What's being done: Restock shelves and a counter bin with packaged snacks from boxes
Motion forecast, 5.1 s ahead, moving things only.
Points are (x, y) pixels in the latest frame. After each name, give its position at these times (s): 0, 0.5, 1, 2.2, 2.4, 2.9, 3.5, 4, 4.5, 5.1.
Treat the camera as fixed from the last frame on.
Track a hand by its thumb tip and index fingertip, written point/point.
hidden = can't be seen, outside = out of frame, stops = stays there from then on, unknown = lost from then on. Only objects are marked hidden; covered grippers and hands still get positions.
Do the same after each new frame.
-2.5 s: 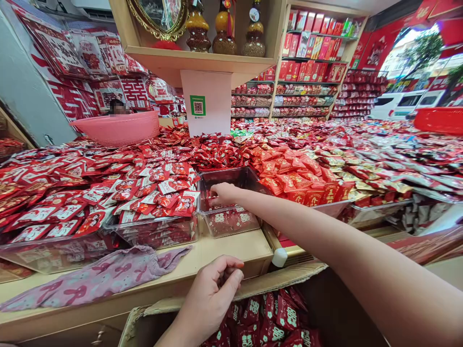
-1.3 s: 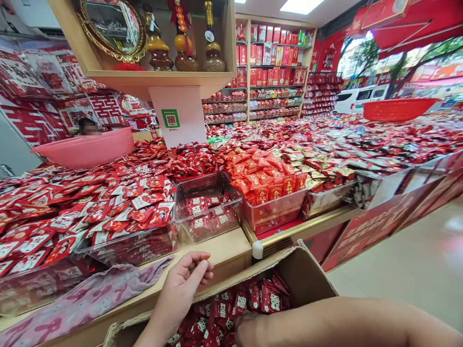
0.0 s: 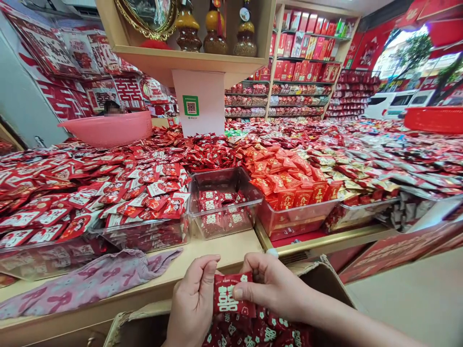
dark red double-happiness snack packet: (233, 294) (214, 178) (208, 205) (202, 254) (204, 259) (207, 260) (207, 263) (213, 260) stops
left hand: (215, 265)/(218, 261) (220, 265)/(222, 261) (225, 272)/(230, 269) (200, 250)/(195, 244) (202, 251)/(197, 244) (204, 253)/(201, 246) (205, 255)/(204, 248) (212, 256)/(212, 247) (214, 257)/(213, 251) (215, 256)/(211, 247)
right hand: (232, 297)/(247, 287) (212, 177)/(213, 175) (218, 217)/(216, 214) (211, 205)/(210, 198) (216, 214)/(215, 204) (219, 189)/(218, 189) (219, 185)/(223, 183) (215, 220)/(204, 213) (217, 221)/(204, 211) (214, 215)/(209, 208)

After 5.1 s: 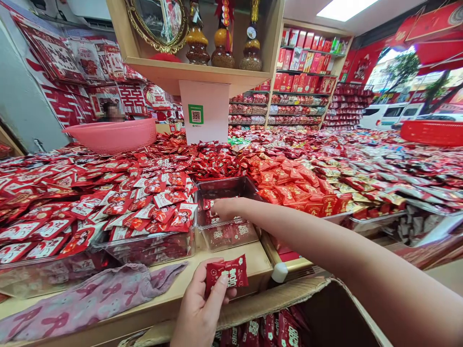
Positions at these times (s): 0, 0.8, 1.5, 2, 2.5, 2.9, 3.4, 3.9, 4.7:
dark red double-happiness snack packet: (226, 275) (232, 272) (214, 214) (213, 215) (210, 214) (211, 214) (213, 213) (211, 214) (215, 212)
left hand: (230, 272)/(223, 262) (229, 273)/(209, 247) (238, 289)/(239, 273) (241, 292)/(243, 279) (241, 292)/(245, 283) (243, 293)/(248, 288) stops
right hand: (221, 226)/(216, 218) (229, 268)/(237, 266) (225, 241)/(223, 234) (221, 243)/(223, 240) (219, 245)/(219, 242) (219, 245)/(218, 242) (218, 218)/(214, 217) (222, 224)/(216, 222) (227, 222)/(219, 208)

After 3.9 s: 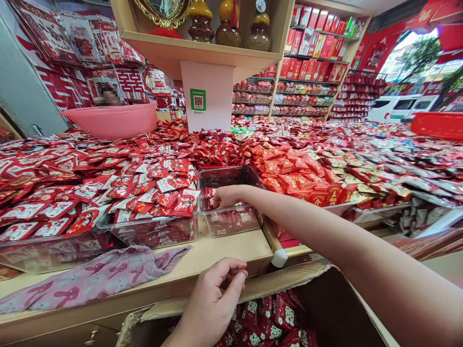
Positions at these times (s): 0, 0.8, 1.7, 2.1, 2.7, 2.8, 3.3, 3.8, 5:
left hand: (245, 275)/(249, 272) (245, 275)/(249, 272) (245, 276)/(248, 270) (245, 274)/(248, 269) (232, 260)/(232, 254) (235, 261)/(235, 256) (235, 260)/(233, 253) (240, 259)/(248, 266) (259, 291)/(246, 252)
right hand: (223, 210)/(217, 209) (229, 209)/(220, 195) (230, 208)/(225, 204) (229, 209)/(226, 203) (250, 297)/(242, 314) outside outside (263, 271)/(267, 269) (264, 260)/(267, 268)

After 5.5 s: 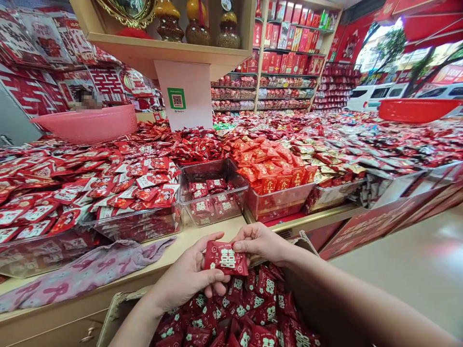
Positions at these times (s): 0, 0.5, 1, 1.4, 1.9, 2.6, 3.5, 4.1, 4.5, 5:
dark red double-happiness snack packet: (226, 258) (224, 177) (219, 187) hidden hidden hidden hidden hidden hidden hidden
left hand: (227, 272)/(221, 235) (215, 245)/(207, 224) (212, 244)/(213, 234) (212, 244)/(214, 236) stops
right hand: (234, 248)/(235, 250) (230, 172)/(229, 172) (233, 197)/(229, 195) (229, 208)/(232, 203) (219, 210)/(225, 205) outside/(256, 343) (254, 342)/outside (211, 202)/(215, 199) (209, 204)/(216, 203) (223, 206)/(230, 202)

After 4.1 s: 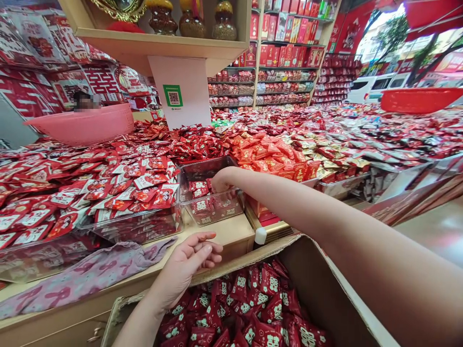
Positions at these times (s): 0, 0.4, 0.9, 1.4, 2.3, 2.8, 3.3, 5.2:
dark red double-happiness snack packet: (211, 185) (210, 184) (208, 182) (205, 179) (202, 241) (202, 251) (203, 246) hidden
left hand: (212, 245)/(215, 237) (212, 246)/(216, 238) (212, 246)/(216, 238) (202, 240)/(203, 224) (192, 235)/(200, 230) (192, 236)/(194, 242) (187, 236)/(192, 244) (194, 242)/(198, 243)
right hand: (211, 201)/(215, 198) (209, 203)/(216, 202) (223, 205)/(230, 201) (213, 174)/(216, 174) (206, 216)/(213, 229) (211, 217)/(216, 234) unknown

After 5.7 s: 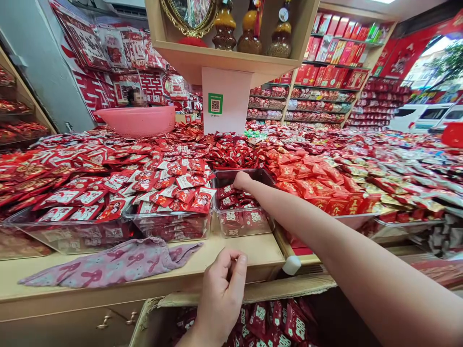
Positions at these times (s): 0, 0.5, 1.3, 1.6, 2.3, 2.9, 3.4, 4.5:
dark red double-happiness snack packet: hidden hidden (292, 322) (267, 259) (260, 263) (272, 277) (266, 272) (266, 278)
left hand: (244, 260)/(246, 269) (241, 250)/(241, 254) (246, 254)/(257, 253) (255, 257)/(248, 253) (243, 256)/(244, 270) (254, 264)/(252, 282) (269, 267)/(257, 246) (267, 266)/(263, 260)
right hand: (229, 180)/(233, 179) (249, 245)/(247, 244) (294, 331)/(270, 305) (284, 277)/(275, 245) (281, 253)/(285, 278) (291, 249)/(296, 274) (279, 259)/(277, 270) (276, 280)/(268, 268)

